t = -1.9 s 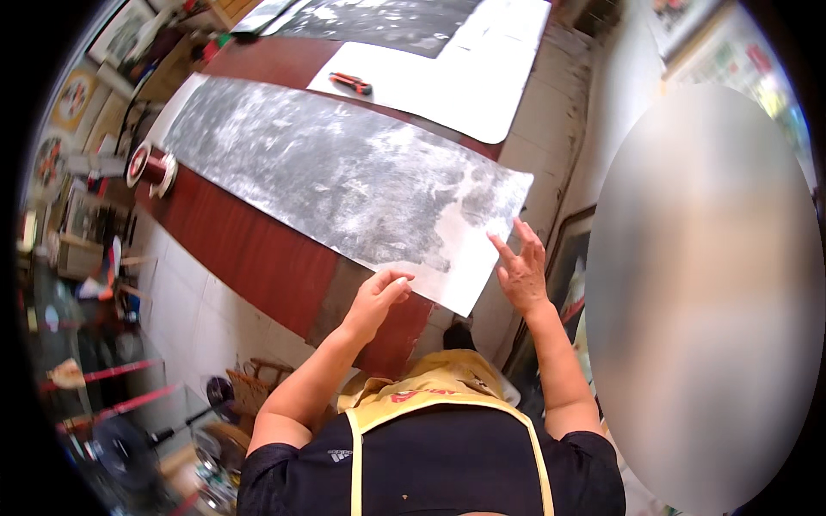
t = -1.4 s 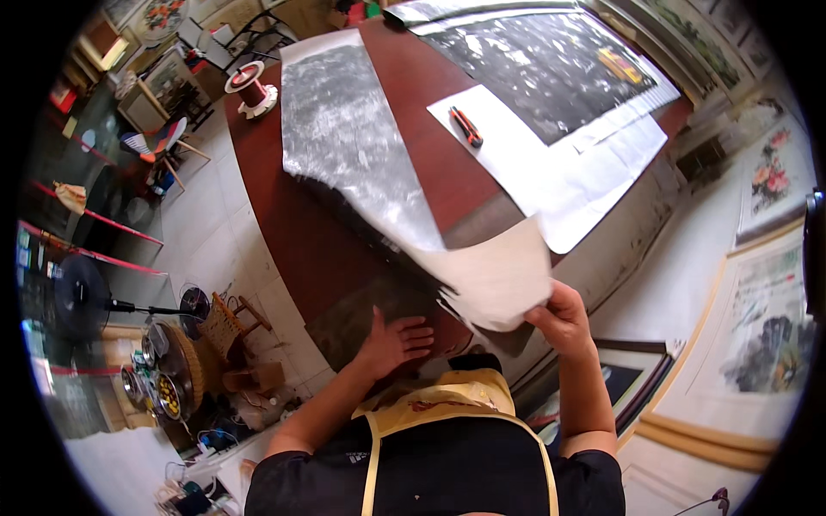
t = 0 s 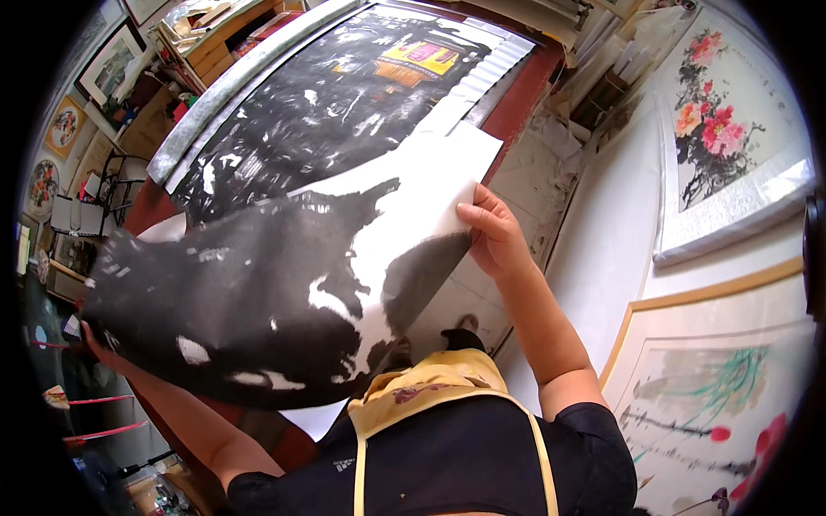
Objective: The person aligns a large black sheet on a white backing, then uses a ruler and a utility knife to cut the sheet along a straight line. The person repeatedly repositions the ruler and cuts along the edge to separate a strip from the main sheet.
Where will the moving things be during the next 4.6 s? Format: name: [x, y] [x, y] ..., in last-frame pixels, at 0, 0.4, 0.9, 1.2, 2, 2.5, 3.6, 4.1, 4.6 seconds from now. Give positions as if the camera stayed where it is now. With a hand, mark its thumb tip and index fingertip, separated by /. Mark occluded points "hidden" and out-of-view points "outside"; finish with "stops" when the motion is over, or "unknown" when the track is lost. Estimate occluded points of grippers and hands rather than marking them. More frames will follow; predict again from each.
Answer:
long black painted paper strip: [277, 284] [289, 152] [365, 107] [386, 171] [354, 188] [365, 178] [366, 179] [356, 186] [356, 186]
left hand: [85, 327]/[91, 308] [83, 176]/[76, 162] [294, 137]/[278, 122] [347, 244]/[332, 257] [351, 290]/[351, 294] [350, 295]/[350, 311] [255, 312]/[264, 325] [344, 290]/[316, 318] [378, 278]/[352, 304]
right hand: [462, 207]/[442, 184] [531, 106]/[524, 94] [519, 18]/[514, 15] [487, 11]/[481, 6] [488, 50]/[487, 41] [507, 68]/[510, 63] [509, 93]/[520, 89] [513, 97]/[520, 81] [521, 68]/[528, 57]

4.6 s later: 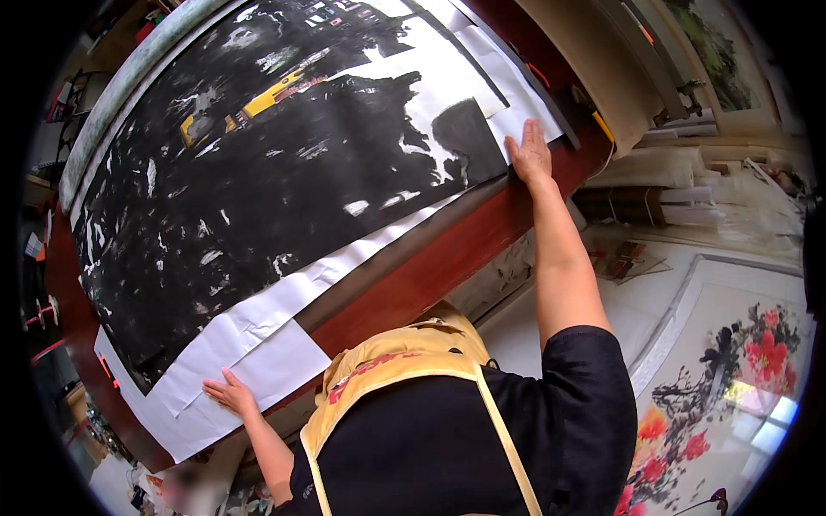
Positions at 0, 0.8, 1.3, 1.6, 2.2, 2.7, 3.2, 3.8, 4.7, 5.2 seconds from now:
long black painted paper strip: [265, 200] [269, 199] [281, 176] [250, 201] [309, 241] [299, 241] [282, 260] [288, 250] [301, 244] [301, 244]
long steel ruler: [527, 80] hidden hidden hidden hidden hidden hidden hidden [436, 22] [426, 12]
left hand: [222, 369]/[202, 382] [181, 368]/[188, 369] [143, 342]/[155, 337] [118, 341]/[113, 343] [195, 416]/[193, 422] [190, 411]/[189, 418] [148, 422]/[141, 423] [182, 426]/[189, 428] [207, 286]/[185, 278] [326, 221]/[298, 196]
right hand: [506, 138]/[531, 120] [479, 144]/[489, 127] [557, 128]/[552, 114] [542, 116]/[547, 102] [534, 100]/[543, 92] [537, 106]/[541, 98] [535, 106]/[538, 99] [547, 91]/[549, 81] [505, 84]/[514, 73] [487, 71]/[493, 57]

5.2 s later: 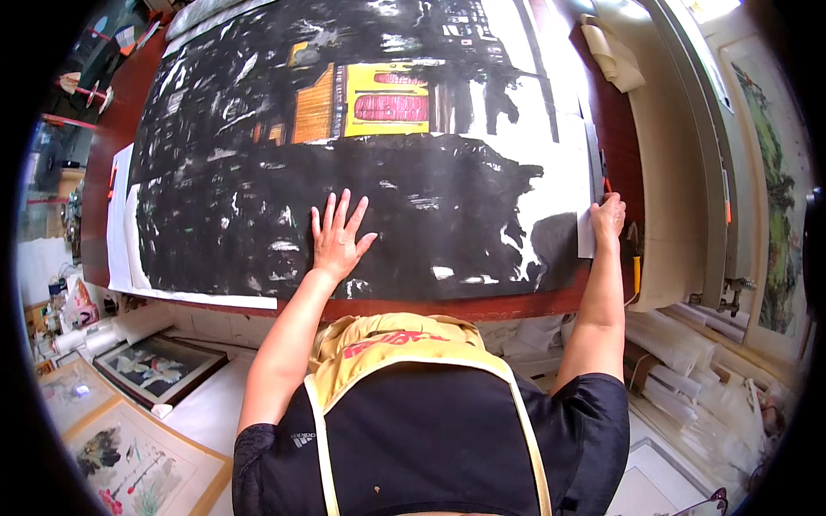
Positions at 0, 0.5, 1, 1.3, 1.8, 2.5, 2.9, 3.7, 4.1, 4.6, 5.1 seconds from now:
long black painted paper strip: [355, 217] [355, 217] [355, 217] [355, 217] [355, 217] [341, 207] [347, 205] [333, 197] [333, 197] [337, 206] [356, 219]
long steel ruler: [587, 123] [615, 82] outside [344, 42] [313, 102] [330, 94] stops
right hand: [595, 205]/[609, 196] [625, 199]/[635, 197] [586, 135]/[604, 134] [452, 103]/[467, 92] [417, 110]/[419, 88] [563, 209]/[591, 202] [547, 216]/[569, 217] [543, 216]/[572, 205] [547, 213]/[573, 211] [557, 226]/[591, 231] [559, 235]/[578, 242]

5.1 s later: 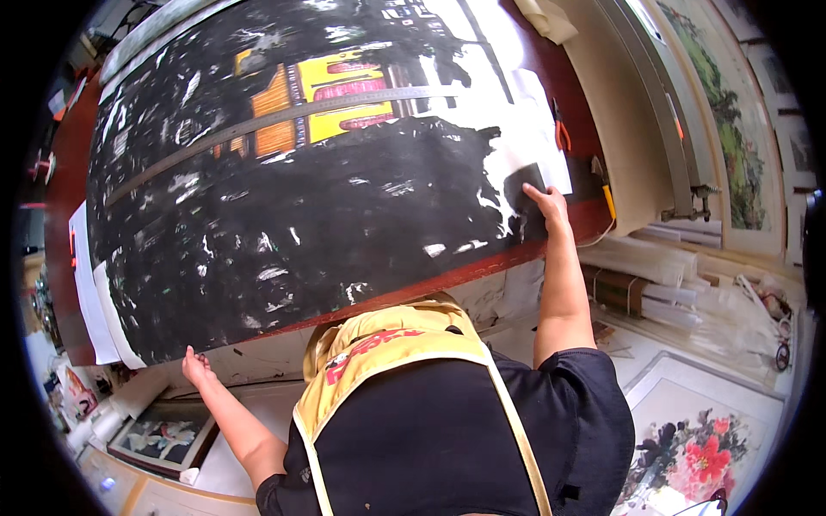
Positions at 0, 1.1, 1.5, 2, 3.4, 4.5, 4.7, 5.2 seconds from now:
long black painted paper strip: [316, 232] [323, 235] [325, 239] [317, 245] [287, 267] [323, 239] stops
large black painting with a yellow building: [265, 110] [265, 110] [265, 110] [265, 110] [265, 110] [269, 92] stops
right hand: [522, 188]/[540, 191] [528, 178]/[540, 186] [515, 156]/[524, 161] [519, 161]/[524, 161] [529, 156]/[533, 158] [380, 117]/[398, 88] stops

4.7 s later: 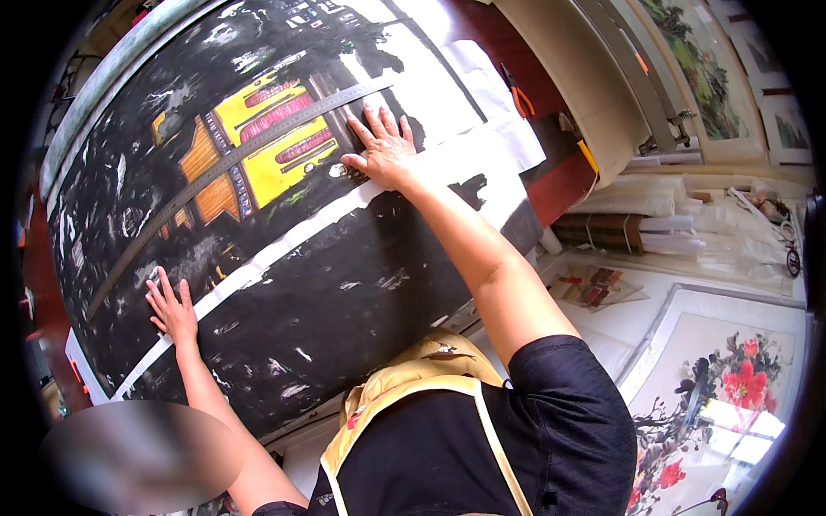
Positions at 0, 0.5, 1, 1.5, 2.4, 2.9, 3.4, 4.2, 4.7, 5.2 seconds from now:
long black painted paper strip: [329, 303] [329, 303] [329, 303] [329, 303] [329, 303] [329, 303] [329, 303] [329, 303] [316, 325] [321, 316]
long steel ruler: [222, 165] [222, 165] [222, 165] [222, 165] [222, 165] [220, 158] [197, 190] [210, 252] [242, 261] [242, 261]
large black painting with a yellow building: [206, 157] [204, 157] [198, 165] [201, 163] [191, 180] stops
right hand: [342, 160]/[351, 117] [340, 157]/[348, 116] [366, 148]/[375, 111] [445, 125]/[464, 99] [468, 145]/[470, 121] [284, 144]/[268, 116] [277, 158]/[262, 145] [315, 162]/[291, 145] [515, 168]/[533, 151] [511, 193]/[520, 184]

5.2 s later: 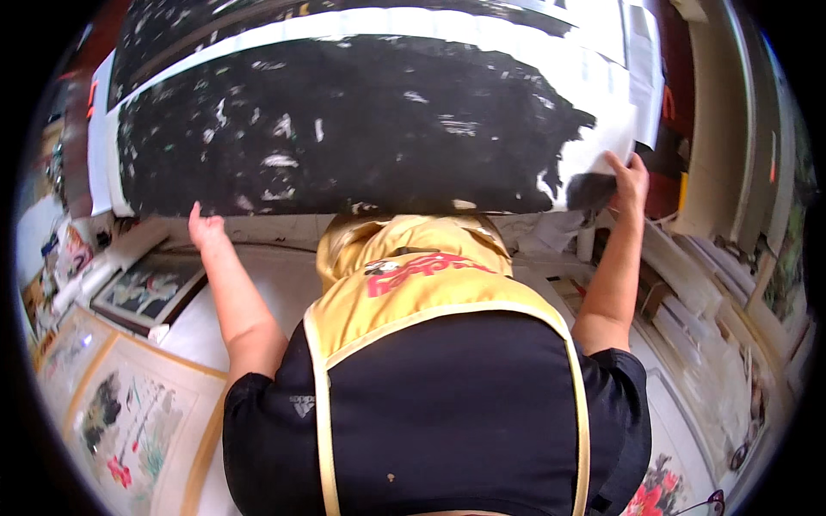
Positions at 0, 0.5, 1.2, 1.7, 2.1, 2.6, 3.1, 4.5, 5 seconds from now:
long black painted paper strip: [361, 123] [358, 107] [357, 101] [343, 108] [360, 100] [377, 113] [372, 110] outside outside
left hand: [195, 201]/[200, 197] [193, 203]/[199, 195] [318, 98]/[271, 48] [545, 88]/[553, 64] [579, 104]/[592, 80] [537, 47]/[556, 11] [462, 46]/[466, 14] unknown
right hand: [607, 152]/[617, 156] [644, 138]/[644, 132] [662, 193]/[666, 196] [690, 212]/[701, 190] [669, 187]/[674, 168] [657, 193]/[664, 170] [605, 193]/[613, 186] [362, 197]/[369, 147] [341, 102]/[373, 84]

